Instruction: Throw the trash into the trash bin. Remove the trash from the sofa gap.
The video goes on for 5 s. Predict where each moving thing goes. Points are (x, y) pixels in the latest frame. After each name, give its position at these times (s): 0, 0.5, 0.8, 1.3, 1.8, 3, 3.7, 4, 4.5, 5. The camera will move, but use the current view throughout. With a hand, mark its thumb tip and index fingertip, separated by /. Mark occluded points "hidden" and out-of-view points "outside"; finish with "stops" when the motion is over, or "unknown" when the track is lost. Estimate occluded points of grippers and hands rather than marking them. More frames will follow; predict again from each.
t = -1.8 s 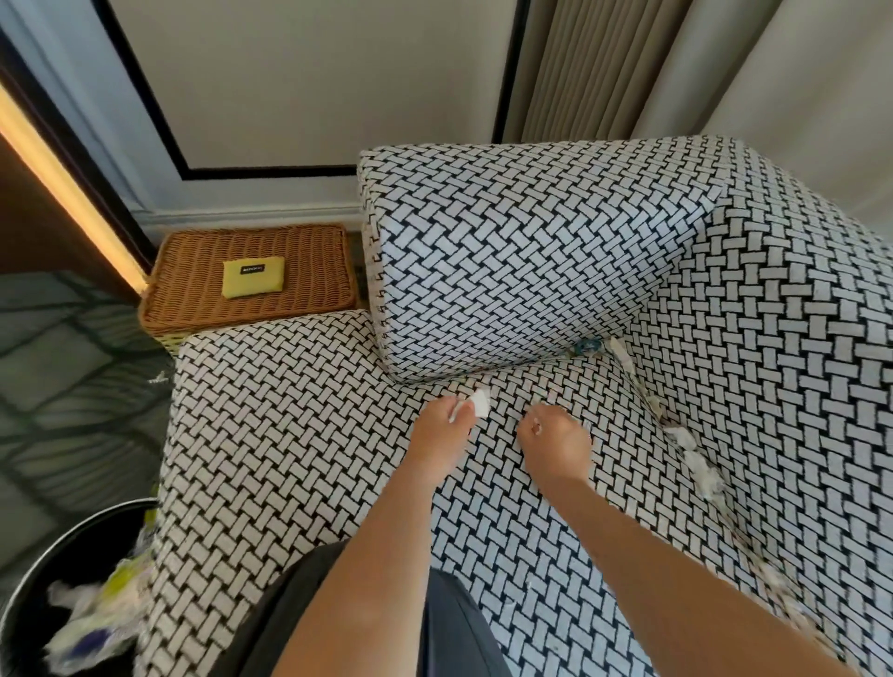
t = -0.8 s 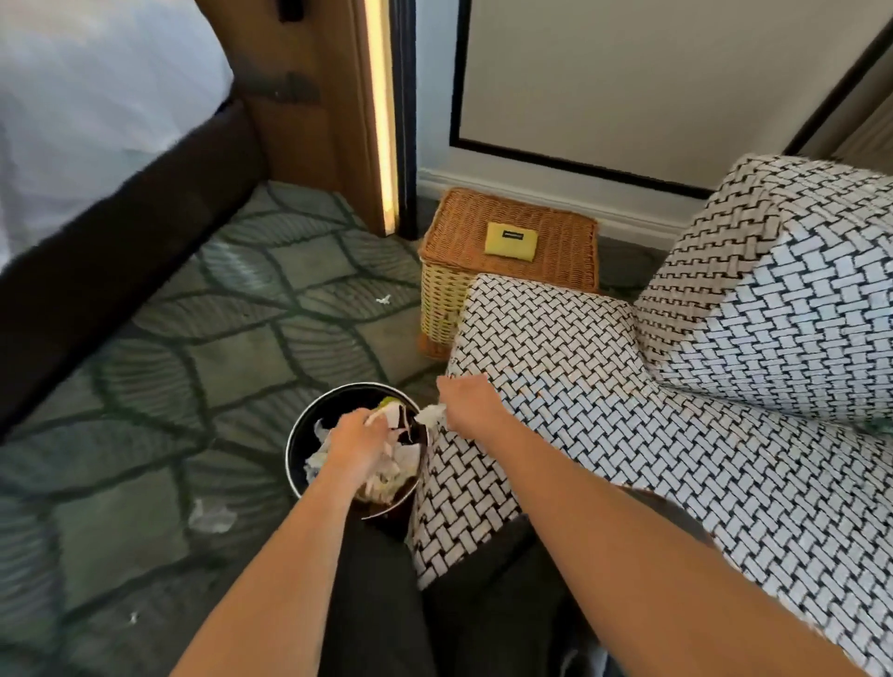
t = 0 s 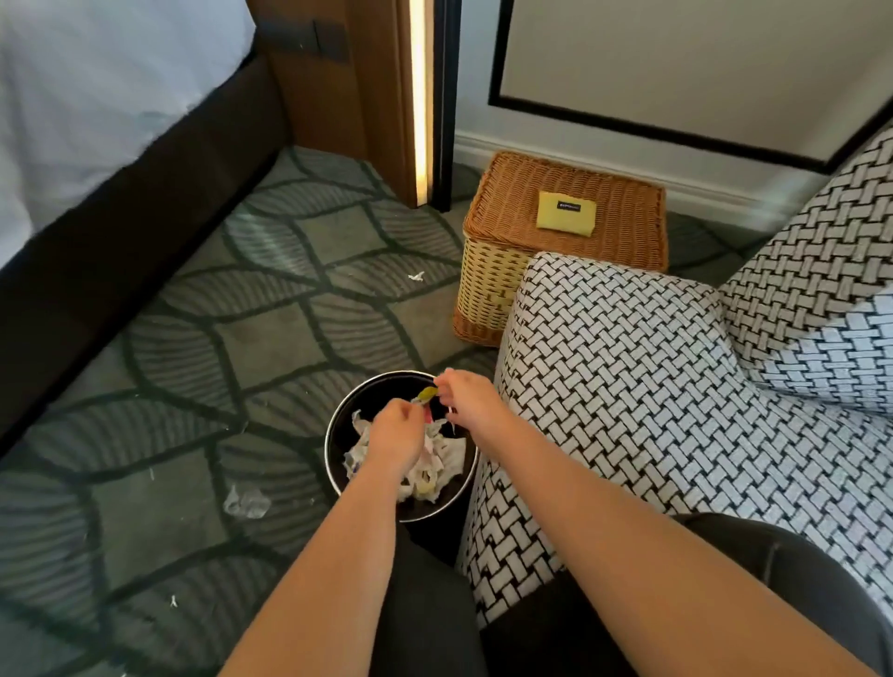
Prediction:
small silver coin: hidden hidden hidden hidden hidden hidden outside (884, 470) hidden hidden
left hand: (414, 403)/(423, 421) (595, 367)/(597, 378) (785, 416)/(754, 410) outside/(865, 414) outside outside outside (884, 452)/(882, 465) (665, 312)/(671, 325) (528, 222)/(534, 232)
right hand: (444, 374)/(429, 384) (667, 368)/(645, 375) (890, 448)/(860, 447) outside outside outside outside (892, 459)/(876, 464) (704, 351)/(697, 351) (589, 218)/(584, 224)

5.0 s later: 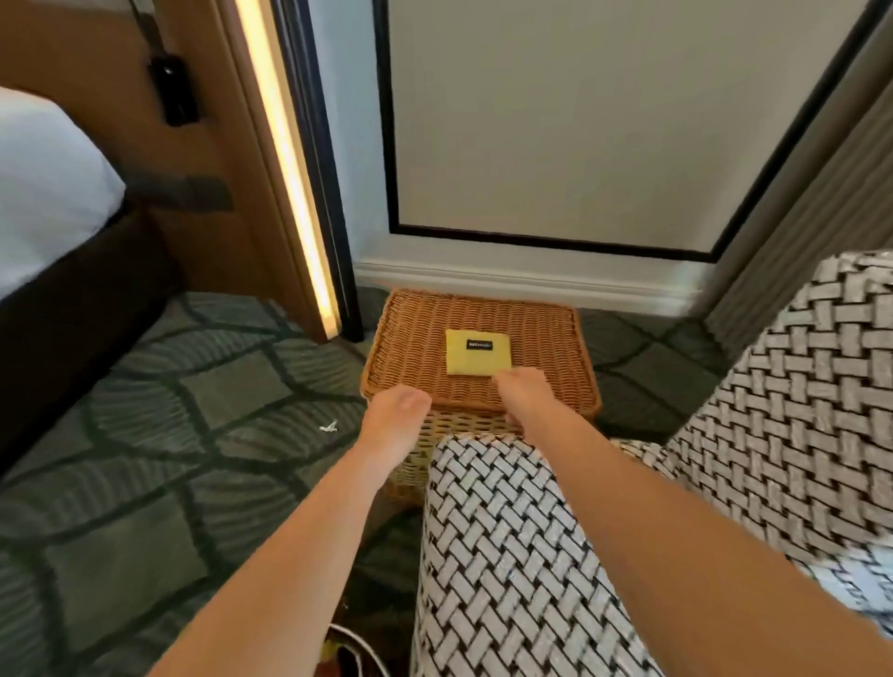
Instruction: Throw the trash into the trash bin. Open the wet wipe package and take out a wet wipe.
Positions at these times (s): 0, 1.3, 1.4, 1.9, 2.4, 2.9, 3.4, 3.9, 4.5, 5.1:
yellow zip pouch with black label: (477, 352) (482, 347) (498, 349) (678, 493) outside outside outside outside outside outside
left hand: (422, 397)/(432, 409) (462, 336)/(460, 328) (478, 329)/(486, 327) (663, 430)/(646, 467) outside outside outside outside outside outside
right hand: (497, 374)/(493, 379) (511, 346)/(508, 351) (527, 353)/(525, 354) (674, 371)/(664, 426) outside outside outside outside outside outside

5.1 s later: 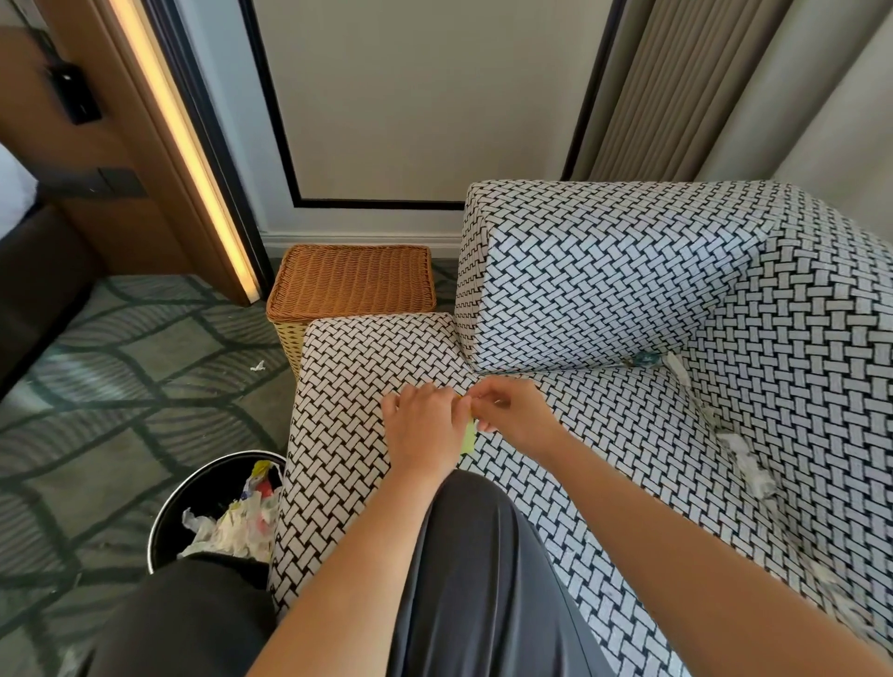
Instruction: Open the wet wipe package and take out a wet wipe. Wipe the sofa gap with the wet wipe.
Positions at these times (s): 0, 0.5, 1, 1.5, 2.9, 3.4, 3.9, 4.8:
yellow zip pouch with black label: (467, 437) (461, 437) (441, 425) (452, 394) (347, 288) stops
left hand: (466, 388)/(455, 400) (454, 383)/(446, 391) (424, 371)/(420, 390) (400, 401)/(385, 389) (321, 292)/(322, 288) (333, 291)/(334, 294) (407, 373)/(407, 366) (592, 417)/(576, 390)
right hand: (474, 405)/(465, 404) (454, 398)/(450, 398) (456, 383)/(454, 390) (489, 379)/(486, 389) (359, 285)/(365, 275) (363, 293)/(360, 290) (409, 385)/(401, 365) (608, 410)/(612, 397)

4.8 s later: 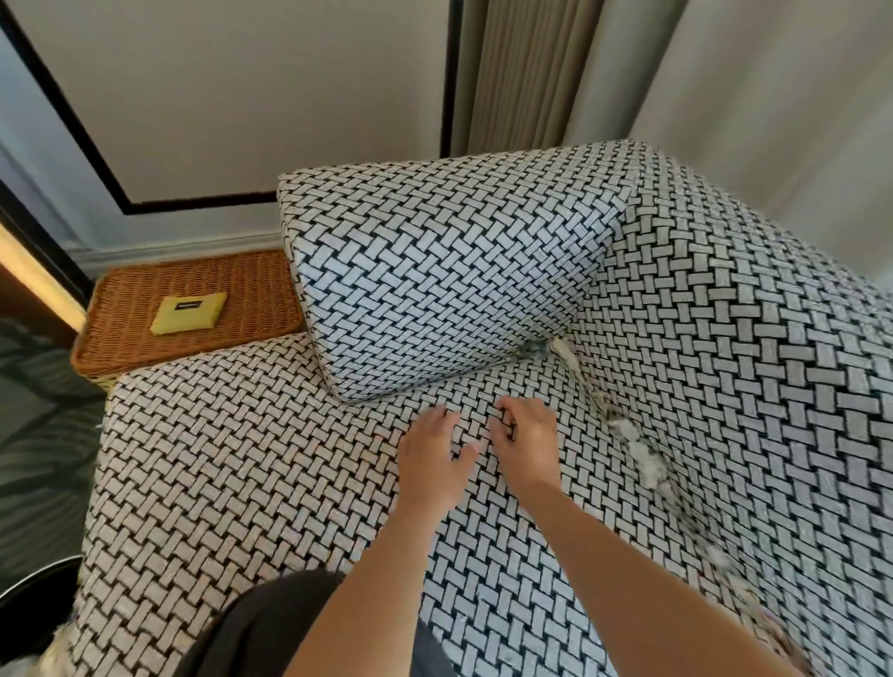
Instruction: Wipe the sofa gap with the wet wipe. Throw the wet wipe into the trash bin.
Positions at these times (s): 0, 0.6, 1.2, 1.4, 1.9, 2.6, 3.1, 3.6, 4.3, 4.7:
white tissue scrap: hidden hidden hidden hidden (477, 390) (472, 387) (472, 387) (462, 420) (65, 523) outside
teal and white wrapper: (534, 346) (534, 346) (534, 346) (534, 346) (534, 346) (530, 349) (524, 364) (510, 404) (182, 495) outside
left hand: (475, 436)/(457, 405) (477, 394)/(473, 380) (474, 398)/(473, 383) (475, 398)/(470, 382) (473, 386)/(468, 391) (465, 383)/(461, 396) (465, 384)/(463, 392) (455, 405)/(457, 412) (46, 473)/(76, 502) outside
right hand: (495, 420)/(498, 403) (498, 358)/(513, 353) (503, 352)/(510, 364) (506, 353)/(504, 365) (486, 380)/(478, 392) (519, 352)/(540, 354) (535, 353)/(535, 356) (496, 387)/(504, 416) (184, 461)/(190, 484) outside/(31, 589)

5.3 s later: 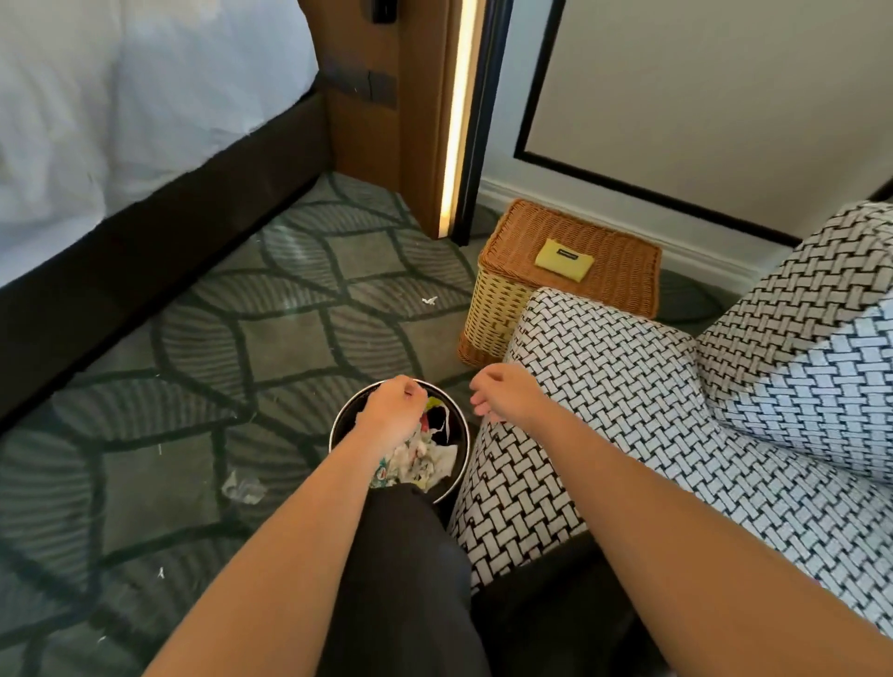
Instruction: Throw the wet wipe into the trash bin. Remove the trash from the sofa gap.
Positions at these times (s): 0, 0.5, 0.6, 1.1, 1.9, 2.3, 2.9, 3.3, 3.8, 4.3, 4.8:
left hand: (419, 387)/(426, 399) (697, 411)/(692, 427) (746, 441)/(736, 458) outside outside outside outside outside outside outside outside
right hand: (480, 380)/(471, 391) (765, 465)/(755, 487) (832, 500)/(821, 494) outside outside outside outside outside outside outside outside

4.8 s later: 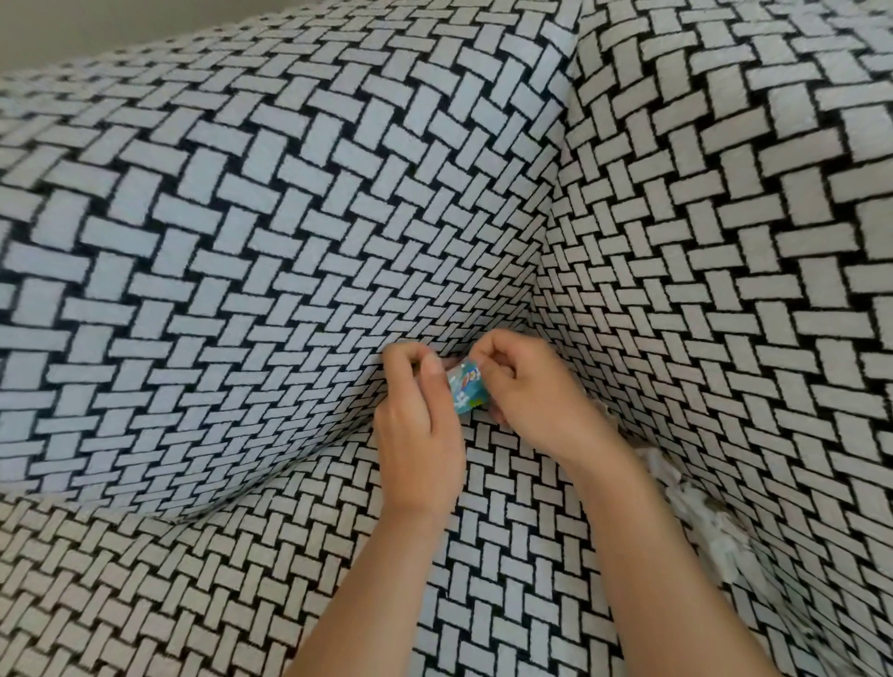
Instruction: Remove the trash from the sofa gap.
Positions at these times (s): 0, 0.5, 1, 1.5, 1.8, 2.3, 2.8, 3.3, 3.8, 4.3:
crumpled white tissue wad: (460, 376) (462, 387) (443, 394) (381, 435) (379, 446) (387, 441) (392, 440) (392, 438) (393, 533) outside
blue-green candy wrapper: (467, 387) (431, 384) hidden hidden hidden hidden hidden hidden hidden hidden
small white tissue piece: hidden hidden hidden hidden hidden hidden hidden (446, 391) (431, 472) outside
left hand: (440, 351)/(443, 361) (444, 363)/(448, 351) (462, 359)/(462, 366) (377, 395)/(391, 450) (359, 404)/(386, 441) (362, 406)/(389, 431) (363, 404)/(388, 439) (368, 395)/(391, 432) (362, 495)/(388, 536) outside
right hand: (471, 352)/(465, 373) (498, 379)/(467, 339) (464, 398)/(460, 398) (473, 345)/(456, 348) (443, 366)/(471, 358) (426, 371)/(481, 350) (449, 362)/(484, 342) (433, 391)/(442, 386) (428, 474)/(435, 453) outside

